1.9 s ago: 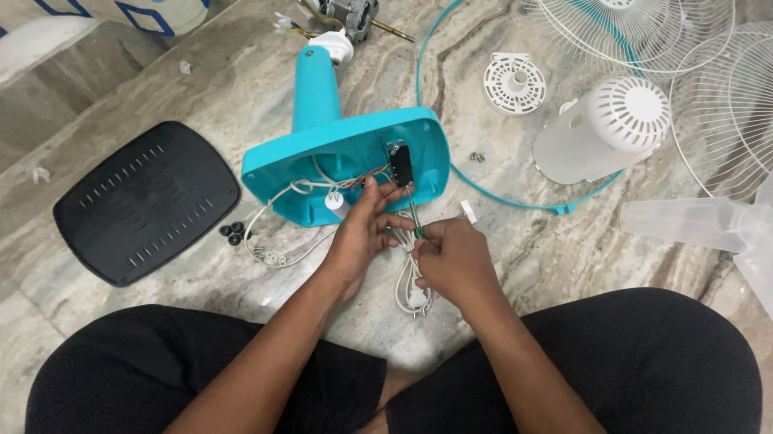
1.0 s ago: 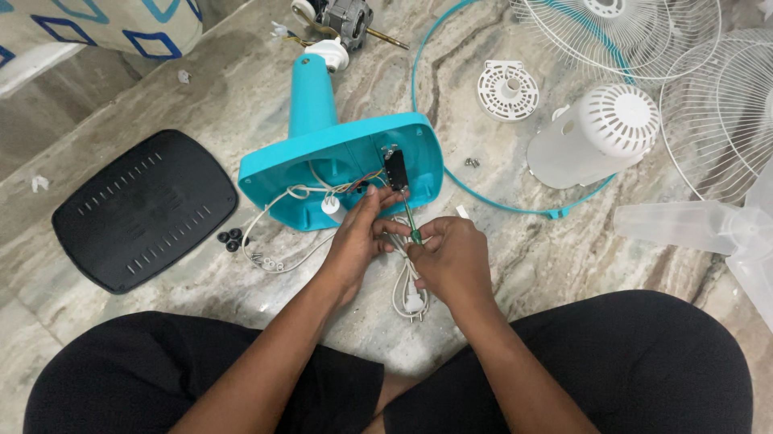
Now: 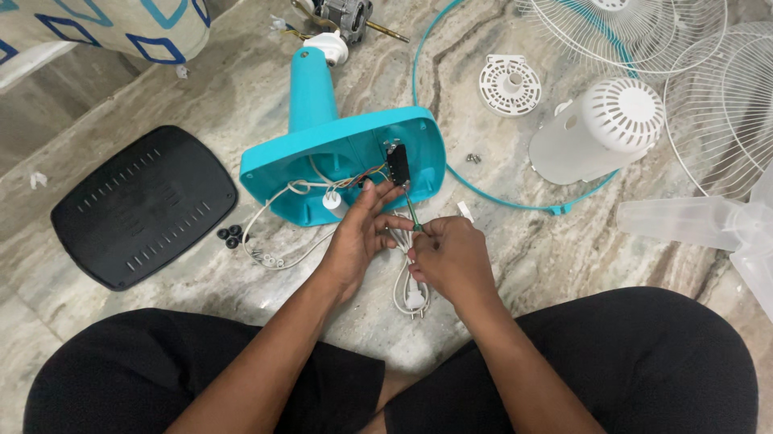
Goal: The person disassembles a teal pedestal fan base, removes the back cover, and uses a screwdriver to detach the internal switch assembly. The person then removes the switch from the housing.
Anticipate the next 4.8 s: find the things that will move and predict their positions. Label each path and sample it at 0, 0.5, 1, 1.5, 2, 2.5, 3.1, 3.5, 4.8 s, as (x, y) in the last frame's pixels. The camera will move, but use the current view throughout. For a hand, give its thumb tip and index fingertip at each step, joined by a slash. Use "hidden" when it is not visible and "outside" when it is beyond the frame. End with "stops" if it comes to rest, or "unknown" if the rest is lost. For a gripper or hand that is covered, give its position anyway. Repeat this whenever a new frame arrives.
right hand: (417, 236)/(410, 241) (410, 239)/(420, 237) (419, 234)/(410, 238) (417, 234)/(414, 236) (414, 237)/(423, 228) (423, 235)/(417, 235) (419, 234)/(426, 225) (419, 238)/(416, 237) (415, 241)/(422, 232)

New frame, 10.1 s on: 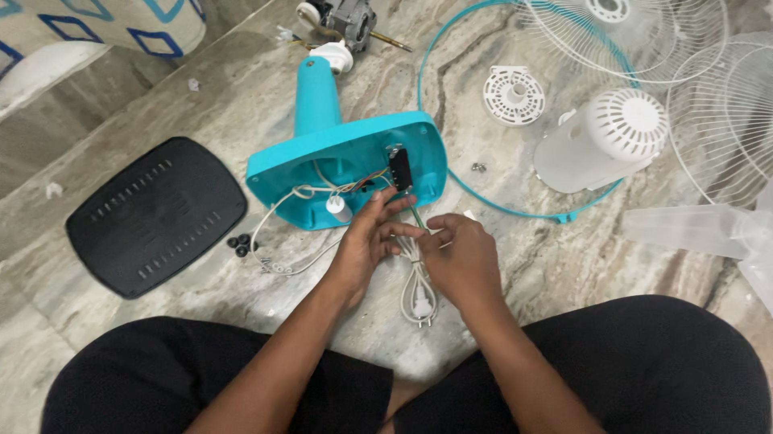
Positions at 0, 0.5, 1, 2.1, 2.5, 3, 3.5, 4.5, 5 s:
green-handled screwdriver: (423, 228) (421, 234) (419, 229) (435, 229) (452, 218) (450, 213) (451, 211) (437, 212) (425, 217)
teal fan base: (345, 163) (345, 164) (344, 165) (345, 164) (344, 163) (355, 173) (360, 178) (361, 179) (364, 182)
small metal screw: (408, 195) (408, 195) (408, 195) (405, 194) (406, 195) (416, 203) (419, 206) (407, 217) (331, 238)
left hand: (374, 194)/(398, 190) (375, 194)/(401, 190) (373, 194)/(397, 191) (373, 195)/(399, 192) (376, 196)/(399, 191) (384, 201)/(408, 204) (385, 202)/(414, 207) (401, 219)/(409, 221) (310, 279)/(311, 277)
right hand: (421, 231)/(431, 222) (423, 249)/(430, 236) (420, 238)/(418, 236) (428, 233)/(432, 224) (429, 225)/(440, 226) (423, 213)/(420, 213) (424, 212)/(425, 213) (409, 220)/(417, 216) (398, 228)/(398, 222)

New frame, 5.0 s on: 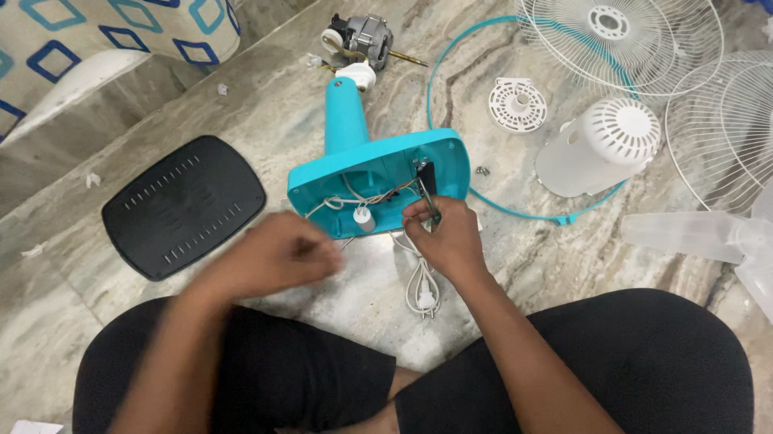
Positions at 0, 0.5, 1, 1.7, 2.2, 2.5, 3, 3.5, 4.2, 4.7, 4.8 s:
green-handled screwdriver: (434, 211) (422, 217) (414, 217) (415, 218) (416, 219) (420, 221) (424, 223) (458, 209) (444, 210) stops
small metal screw: (345, 229) (273, 246) hidden hidden hidden hidden hidden hidden hidden hidden hidden
left hand: (325, 265)/(326, 263) (260, 250)/(260, 245) (281, 208)/(281, 200) (281, 199)/(283, 187) (278, 198)/(280, 185) (279, 183)/(272, 169) (371, 205)/(369, 195) (420, 193)/(424, 149) stops
right hand: (408, 221)/(408, 215) (406, 227)/(401, 225) (402, 231)/(398, 229) (400, 229)/(398, 226) (402, 228)/(398, 228) (405, 224)/(409, 222) (420, 240)/(427, 228) (459, 226)/(454, 222) (442, 221)/(431, 229) (447, 217)/(433, 220) (448, 219)/(433, 220)

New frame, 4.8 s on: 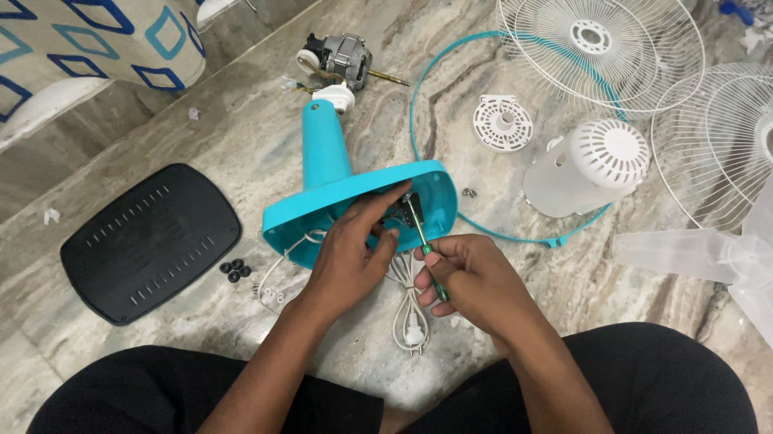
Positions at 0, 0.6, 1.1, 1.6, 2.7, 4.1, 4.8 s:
right hand: (429, 262)/(413, 261) (425, 257)/(414, 262) (421, 256)/(408, 261) (423, 254)/(412, 259) (413, 255)/(407, 259) (424, 238)/(429, 223) (443, 231)/(424, 222)

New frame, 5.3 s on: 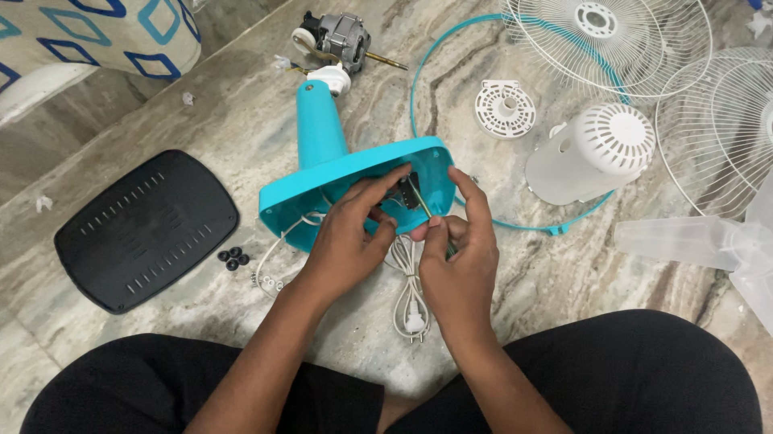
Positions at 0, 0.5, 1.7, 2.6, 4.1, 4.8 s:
right hand: (433, 219)/(453, 169) (420, 219)/(426, 207) (433, 218)/(435, 210) (426, 224)/(433, 202) (420, 210)/(431, 193) (418, 220)/(427, 202)

